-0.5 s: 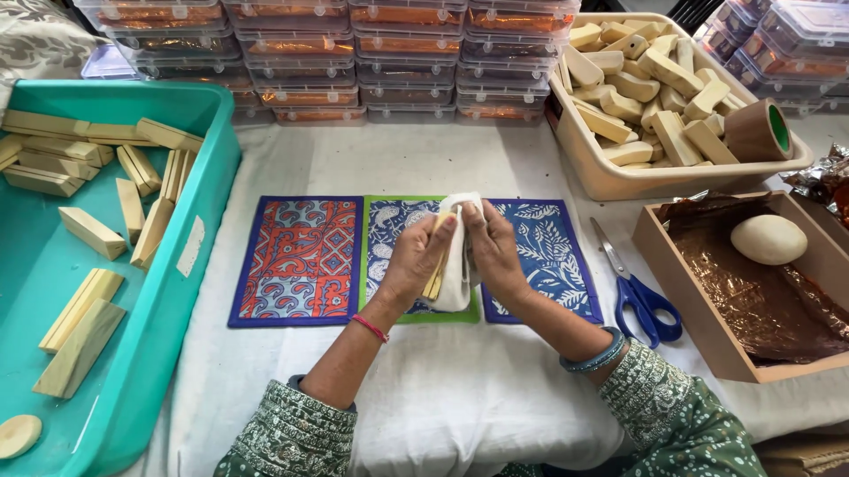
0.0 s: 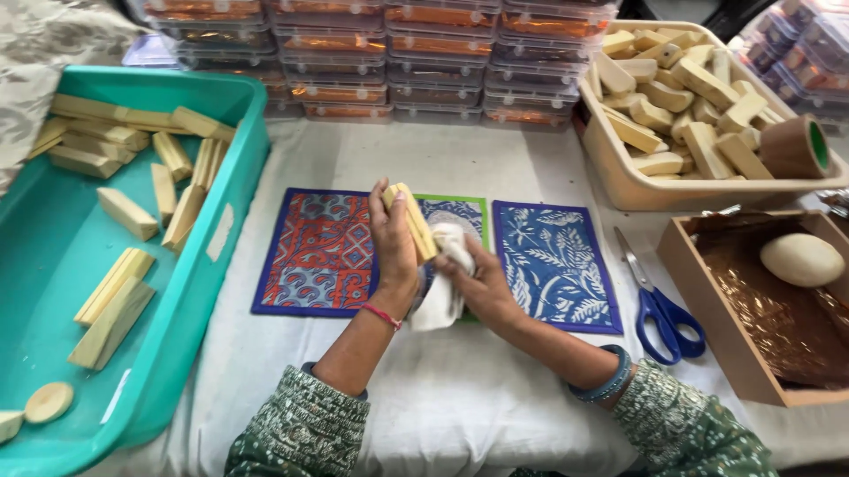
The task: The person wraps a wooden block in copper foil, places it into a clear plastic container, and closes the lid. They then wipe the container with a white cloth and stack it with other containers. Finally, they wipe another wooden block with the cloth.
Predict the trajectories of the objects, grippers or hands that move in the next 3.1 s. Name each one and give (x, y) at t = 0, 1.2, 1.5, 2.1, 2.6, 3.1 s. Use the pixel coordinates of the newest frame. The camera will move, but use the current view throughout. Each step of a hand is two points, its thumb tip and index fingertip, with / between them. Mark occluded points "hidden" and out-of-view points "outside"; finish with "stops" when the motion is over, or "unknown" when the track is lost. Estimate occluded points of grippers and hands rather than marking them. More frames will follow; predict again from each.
grooved wooden block: (411, 223) (289, 243) stops
grooved wooden block: (113, 284) (113, 284) (113, 284) (103, 268) (372, 246) (455, 242)
white cloth: (443, 276) (445, 256) (443, 252) (440, 251) (477, 223) (474, 216)
left hand: (394, 194)/(396, 185) (131, 214)/(113, 195) (124, 285)/(94, 280) (112, 282)/(93, 271) (357, 239)/(377, 243) (446, 215)/(463, 228)
right hand: (435, 264)/(433, 245) (455, 262)/(450, 240) (457, 249)/(441, 228) (457, 250)/(447, 224) (495, 226)/(491, 194) (490, 234)/(486, 203)

